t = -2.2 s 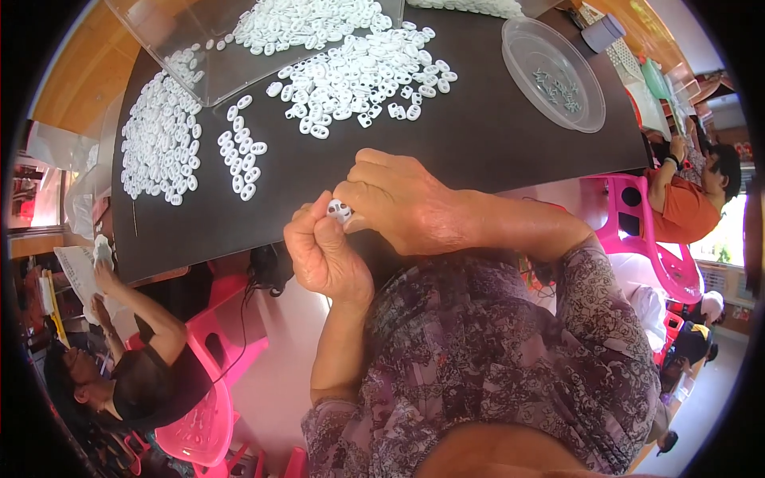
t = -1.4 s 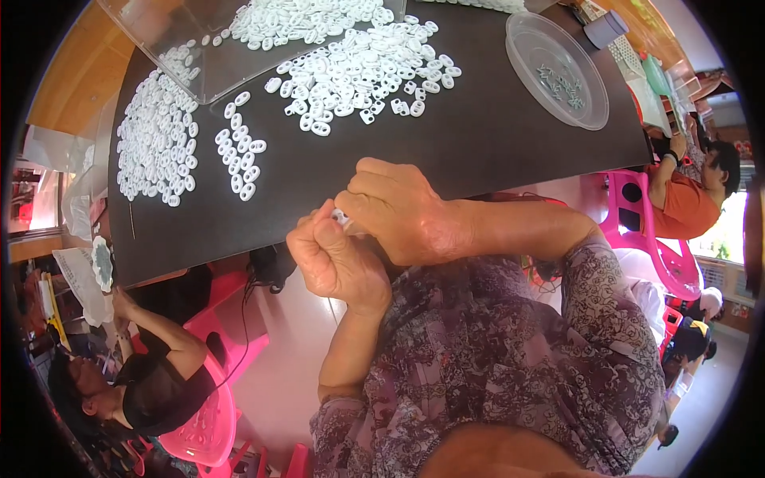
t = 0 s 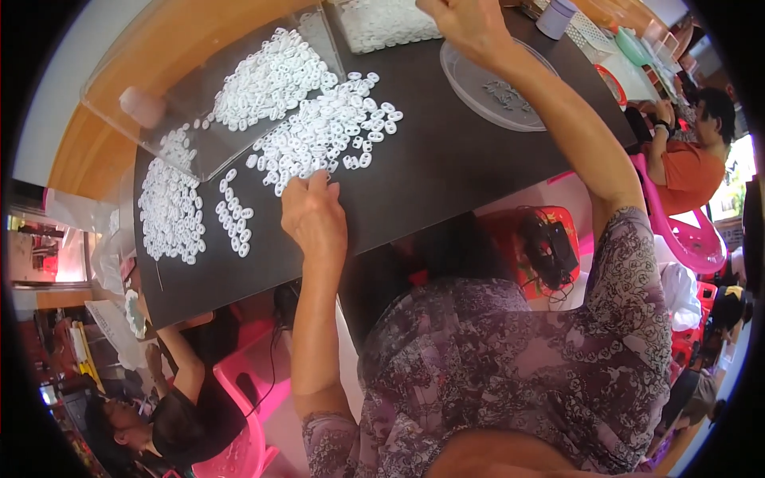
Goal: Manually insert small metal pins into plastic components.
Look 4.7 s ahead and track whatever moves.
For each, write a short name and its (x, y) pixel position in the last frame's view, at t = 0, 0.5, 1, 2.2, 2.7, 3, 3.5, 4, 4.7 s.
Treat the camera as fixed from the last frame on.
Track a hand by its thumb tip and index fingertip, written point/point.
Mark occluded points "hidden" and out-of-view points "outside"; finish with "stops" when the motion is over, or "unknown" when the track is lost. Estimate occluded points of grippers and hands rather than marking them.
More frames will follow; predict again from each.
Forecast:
small white plastic insert: hidden hidden (352, 202) (353, 207) (355, 209) (354, 209) (350, 219) (345, 230) (343, 238)
left hand: (328, 186)/(325, 177) (321, 193)/(325, 186) (347, 205)/(347, 198) (353, 208)/(348, 200) (354, 209)/(349, 202) (352, 209)/(347, 202) (353, 207)/(350, 199) (348, 233)/(335, 215) (346, 241)/(326, 220)
right hand: outside (497, 70)/(492, 69) (488, 85)/(483, 87) (499, 78)/(491, 76) (491, 86)/(492, 88) (489, 88)/(493, 89) (478, 98)/(477, 94) (364, 224)/(360, 217) (353, 234)/(349, 224)

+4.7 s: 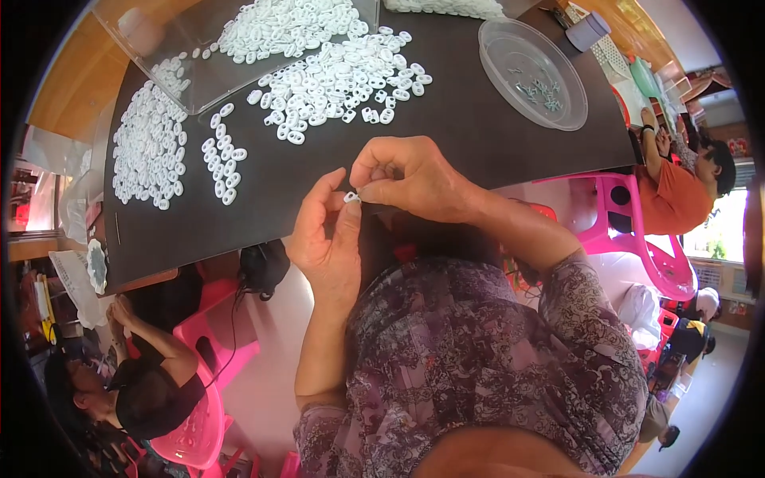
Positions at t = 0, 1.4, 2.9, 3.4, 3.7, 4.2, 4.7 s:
small white plastic insert: (351, 197) (339, 200) hidden hidden (328, 188) (322, 192) (321, 193)
left hand: (354, 202)/(334, 174) (344, 202)/(318, 174) (344, 189)/(333, 182) (338, 188)/(333, 183) (335, 190)/(327, 177) (323, 192)/(321, 184) (322, 193)/(320, 185)
right hand: (364, 194)/(361, 183) (352, 192)/(345, 181) (349, 175)/(340, 170) (349, 186)/(346, 186) (349, 182)/(344, 179) (341, 188)/(338, 186) (339, 189)/(337, 185)

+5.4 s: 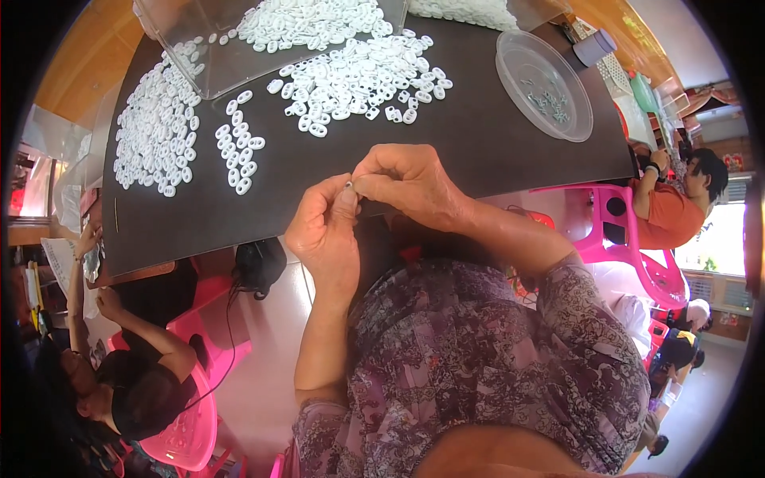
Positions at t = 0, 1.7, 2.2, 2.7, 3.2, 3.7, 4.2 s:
small white plastic insert: (349, 185) (342, 180) (340, 180) (342, 181) (346, 170) (341, 174) (348, 179)
white oval plastic shell: (409, 116) (406, 118) (408, 132) (398, 149) (369, 173) (362, 167) (365, 153)
left hand: (351, 188)/(349, 182) (342, 181)/(335, 164) (341, 181)/(334, 164) (342, 182)/(337, 166) (347, 172)/(342, 156) (357, 173)/(338, 159) (347, 178)/(343, 165)
right hand: (363, 184)/(361, 186) (426, 125)/(422, 124) (424, 130)/(417, 119) (406, 148)/(411, 142) (378, 173)/(373, 160) (369, 169)/(362, 158) (378, 156)/(366, 141)

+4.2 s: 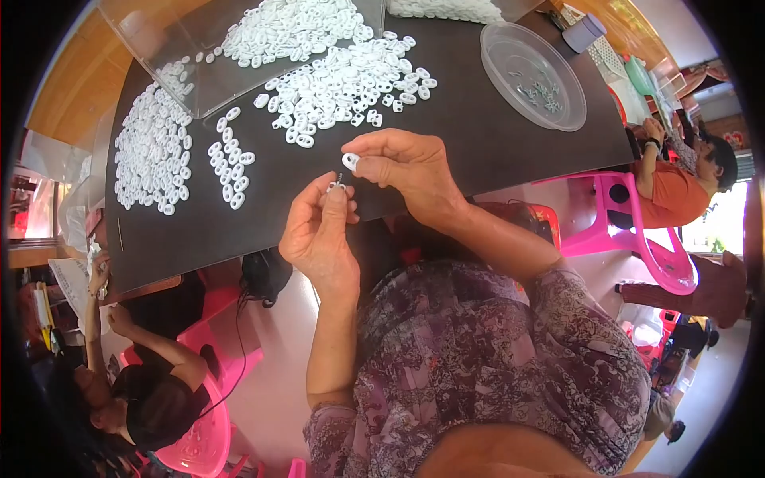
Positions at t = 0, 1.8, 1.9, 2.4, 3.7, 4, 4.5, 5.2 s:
small white plastic insert: (336, 188) (345, 185) (349, 182) (360, 182) (373, 180) (371, 189) hidden hidden
white oval plastic shell: (350, 161) (345, 176) (349, 174) (361, 172) (375, 174) (372, 183) (375, 179) (493, 65)
left hand: (335, 187)/(330, 175) (337, 182)/(330, 165) (343, 181)/(335, 164) (357, 184)/(347, 161) (365, 185)/(359, 164) (364, 195)/(354, 175) (362, 185)/(361, 173) (366, 170)/(355, 153)
right hand: (363, 163)/(351, 149) (362, 185)/(348, 165) (365, 182)/(353, 163) (376, 184)/(366, 161) (381, 186)/(381, 160) (377, 194)/(379, 169) (378, 187)/(383, 168) (499, 71)/(503, 61)

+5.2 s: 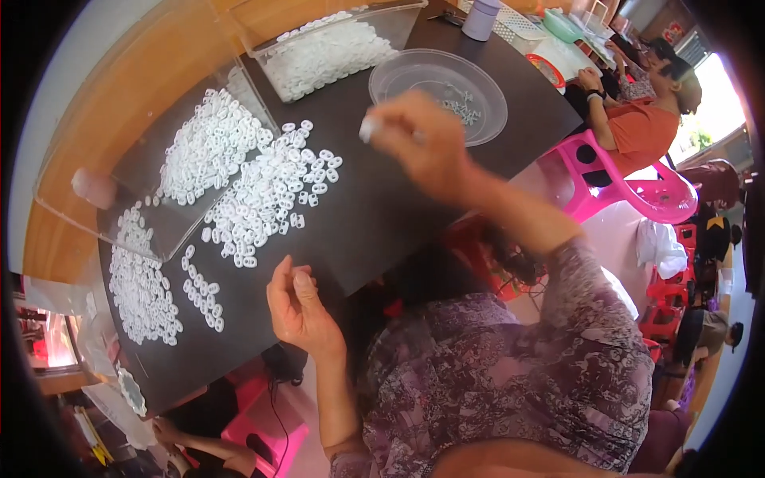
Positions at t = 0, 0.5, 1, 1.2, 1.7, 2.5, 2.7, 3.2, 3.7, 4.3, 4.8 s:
small white plastic insert: hidden hidden hidden hidden hidden (343, 241) (344, 245) (343, 244) (327, 241) (321, 260) (321, 271)
small metal pin: hidden hidden hidden hidden hidden hidden hidden (415, 105) (337, 238) (329, 254) (327, 266)
left hand: (300, 273)/(289, 259) (297, 252)/(290, 241) (302, 231)/(301, 225) (300, 230)/(300, 228) (283, 235)/(278, 227) (338, 239)/(332, 236) (338, 243)/(332, 240) (340, 244)/(335, 240) (328, 240)/(324, 237) (324, 261)/(313, 247) (325, 272)/(316, 264)
right hand: (376, 133)/(376, 119) outside (355, 0)/outside outside (414, 73)/(407, 69) (404, 113)/(409, 112) (418, 102)/(424, 101) (423, 105)/(425, 105) (351, 234)/(349, 227) (339, 250)/(337, 247) (337, 264)/(336, 261)

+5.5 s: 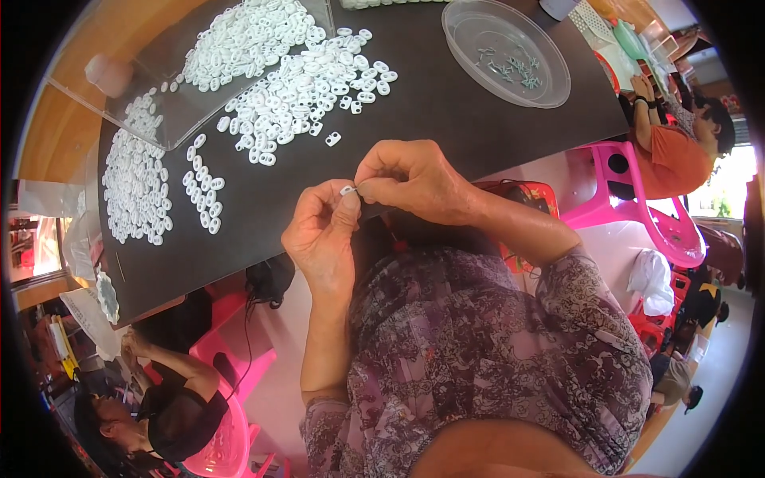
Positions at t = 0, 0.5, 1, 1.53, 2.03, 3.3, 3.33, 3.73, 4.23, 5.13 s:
small white plastic insert: (348, 190) (347, 192) (338, 182) (330, 180) (332, 180) (347, 177) (347, 177) (347, 177) (347, 178) (341, 175)
small metal pin: (356, 188) (351, 182) (345, 177) (336, 172) (337, 171) (352, 169) (352, 169) hidden hidden hidden
white oval plastic shell: (366, 97) (366, 97) (366, 97) (369, 107) (371, 116) (355, 158) (355, 158) (350, 162) (348, 170) (341, 166)
left hand: (353, 192)/(350, 188) (349, 194)/(351, 186) (338, 182)/(336, 169) (332, 180)/(328, 166) (332, 180)/(330, 167) (347, 175)/(346, 167) (347, 176)/(346, 167) unknown
right hand: (366, 190)/(367, 185) (364, 189)/(362, 191) (371, 155)/(368, 154) (381, 108)/(376, 106) (382, 117)/(382, 113) (363, 154)/(354, 149) (363, 154)/(353, 149) (361, 158)/(351, 154) (360, 166)/(350, 160) (358, 181)/(341, 158)

